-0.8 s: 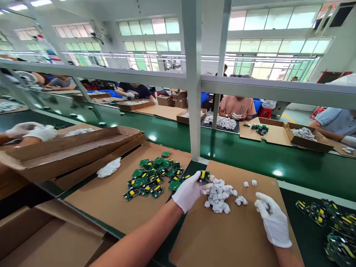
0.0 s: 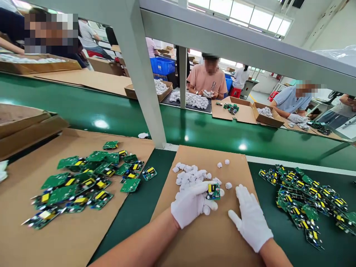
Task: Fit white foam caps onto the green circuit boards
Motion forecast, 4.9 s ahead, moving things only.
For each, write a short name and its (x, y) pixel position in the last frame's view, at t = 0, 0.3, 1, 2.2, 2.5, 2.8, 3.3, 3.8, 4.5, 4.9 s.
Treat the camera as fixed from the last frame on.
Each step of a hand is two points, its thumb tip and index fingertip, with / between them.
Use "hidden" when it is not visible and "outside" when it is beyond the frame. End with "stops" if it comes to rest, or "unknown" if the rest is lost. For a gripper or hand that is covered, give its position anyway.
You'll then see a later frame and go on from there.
green circuit board: (214, 191) (215, 194) (218, 199) (211, 188) (211, 191) (213, 190) (215, 189) (209, 192) (217, 193) (217, 192)
white foam cap: hidden hidden (239, 187) (219, 192) (216, 192) (215, 195) (216, 195) (217, 196) stops
left hand: (210, 184)/(220, 184) (212, 187)/(221, 183) (217, 194)/(220, 196) (218, 192)/(221, 182) (223, 197)/(221, 194) (220, 193)/(221, 194) (217, 189)/(219, 196) (220, 192)/(221, 194) (223, 198)/(226, 199) (226, 202)/(228, 199)
right hand: (228, 215)/(230, 191) (233, 214)/(235, 192) (243, 191)/(239, 184) (220, 198)/(216, 190) (218, 196)/(212, 189) (216, 198)/(221, 176) (216, 199)/(219, 177) (216, 201)/(212, 188) (218, 194)/(212, 183) (219, 192)/(211, 184)

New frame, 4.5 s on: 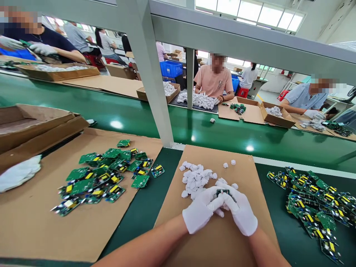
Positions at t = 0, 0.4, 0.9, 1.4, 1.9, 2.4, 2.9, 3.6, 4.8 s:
green circuit board: (223, 193) (224, 192) (228, 193) (227, 192) (225, 190) (236, 191) (306, 208) (220, 142) (150, 134)
white foam cap: (224, 198) (225, 198) (226, 198) (228, 198) (226, 196) (238, 197) (318, 215) (220, 145) (149, 132)
left hand: (229, 198)/(232, 199) (231, 203)/(234, 200) (225, 193)/(227, 199) (228, 196)/(232, 198) (224, 191)/(229, 199) (228, 197)/(234, 202) (228, 194)/(227, 188) (212, 144)/(206, 138) (165, 173)/(165, 161)
right hand: (224, 194)/(217, 183) (225, 192)/(216, 183) (220, 197)/(217, 185) (225, 192)/(218, 185) (225, 190)/(217, 182) (225, 192)/(216, 185) (239, 184)/(232, 175) (227, 190)/(224, 186) (238, 181)/(236, 170)

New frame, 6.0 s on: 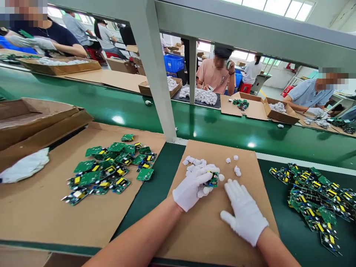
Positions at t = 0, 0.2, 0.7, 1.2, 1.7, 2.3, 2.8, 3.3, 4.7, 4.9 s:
green circuit board: (212, 179) (212, 181) (217, 179) (218, 178) (219, 183) (219, 184) (220, 183) (222, 182) (223, 188) (223, 190)
white foam cap: hidden hidden hidden (228, 182) (225, 184) (223, 187) (222, 187) (224, 187) hidden hidden
left hand: (214, 173)/(220, 171) (213, 172)/(220, 170) (216, 175)/(222, 170) (220, 179)/(223, 172) (222, 188)/(225, 175) (229, 187)/(224, 189) (228, 184)/(225, 186) (227, 185)/(231, 183) (224, 187)/(229, 186) (225, 189)/(229, 187)
right hand: (222, 219)/(223, 189) (220, 229)/(219, 192) (227, 205)/(226, 186) (238, 181)/(233, 181) (228, 189)/(225, 184) (224, 191)/(218, 188) (224, 191)/(231, 172) (221, 189)/(216, 179) (227, 185)/(222, 174) (225, 188)/(222, 175)

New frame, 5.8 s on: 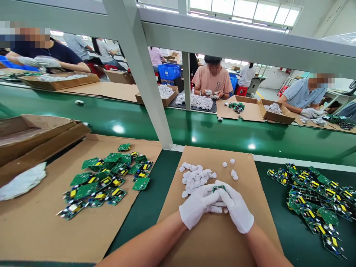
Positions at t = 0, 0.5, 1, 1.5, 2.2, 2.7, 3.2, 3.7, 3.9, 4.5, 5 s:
green circuit board: (219, 189) (216, 188) (221, 190) (218, 188) (220, 187) (220, 188) (201, 154) (190, 139) (188, 143) stops
white foam cap: hidden (216, 193) (220, 193) (220, 194) (221, 192) (221, 193) (202, 158) (191, 145) (188, 141) stops
left hand: (223, 192)/(229, 193) (223, 193)/(227, 195) (219, 188)/(227, 193) (222, 192)/(223, 196) (219, 189)/(226, 192) (221, 190)/(224, 192) (207, 156)/(207, 158) (195, 141)/(193, 137) (176, 147)/(179, 144) (148, 156)/(149, 152) (208, 171)/(213, 173)
right hand: (221, 189)/(215, 182) (220, 188)/(212, 183) (217, 193)/(214, 183) (224, 187)/(213, 185) (224, 188)/(216, 181) (222, 192)/(218, 179) (233, 181)/(228, 171) (222, 193)/(223, 176) (223, 195)/(228, 176) (225, 190)/(229, 175) (239, 177)/(238, 171)

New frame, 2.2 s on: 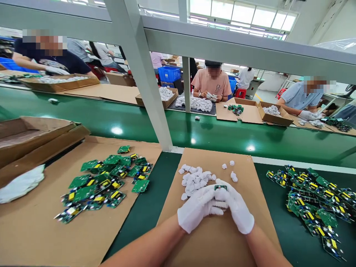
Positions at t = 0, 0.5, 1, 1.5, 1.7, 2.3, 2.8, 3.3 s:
green circuit board: (220, 188) (221, 189) (201, 156) (191, 141) (116, 136) stops
white foam cap: (221, 194) (221, 195) (202, 160) (138, 141) (115, 135) stops
left hand: (219, 190)/(226, 194) (221, 192)/(224, 194) (207, 158)/(207, 159) (195, 143)/(193, 139) (176, 149)/(179, 146) (148, 158)/(149, 154) (208, 173)/(213, 175) (219, 198)/(218, 174)
right hand: (224, 190)/(216, 182) (222, 194)/(218, 181) (233, 183)/(228, 173) (222, 195)/(223, 178) (223, 197)/(228, 178) (225, 192)/(229, 177) (239, 179)/(238, 173) (229, 198)/(228, 199)

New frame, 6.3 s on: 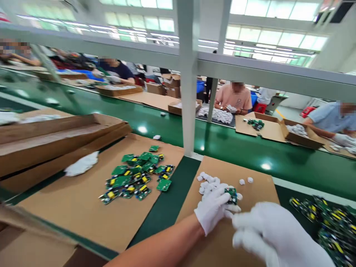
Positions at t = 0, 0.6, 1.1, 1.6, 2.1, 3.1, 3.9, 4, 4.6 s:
green circuit board: (231, 195) (233, 193) (232, 197) (231, 200) (234, 199) (233, 198) (235, 206) stops
white foam cap: hidden (240, 198) (237, 200) (234, 203) (235, 204) (234, 203) hidden hidden hidden
left hand: (233, 195)/(234, 193) (238, 199)/(241, 193) (236, 203)/(241, 194) (241, 208)/(237, 205) (238, 199)/(243, 200) (239, 200)/(242, 202) (236, 205)/(239, 203) (236, 206)/(238, 205) (240, 209)/(242, 209)
right hand: (257, 244)/(250, 236) (243, 205)/(244, 200) (240, 206)/(236, 199) (233, 207)/(224, 200) (233, 203)/(236, 185) (238, 206)/(244, 183) (237, 203)/(232, 190) (237, 204)/(232, 191) (237, 204)/(232, 193)

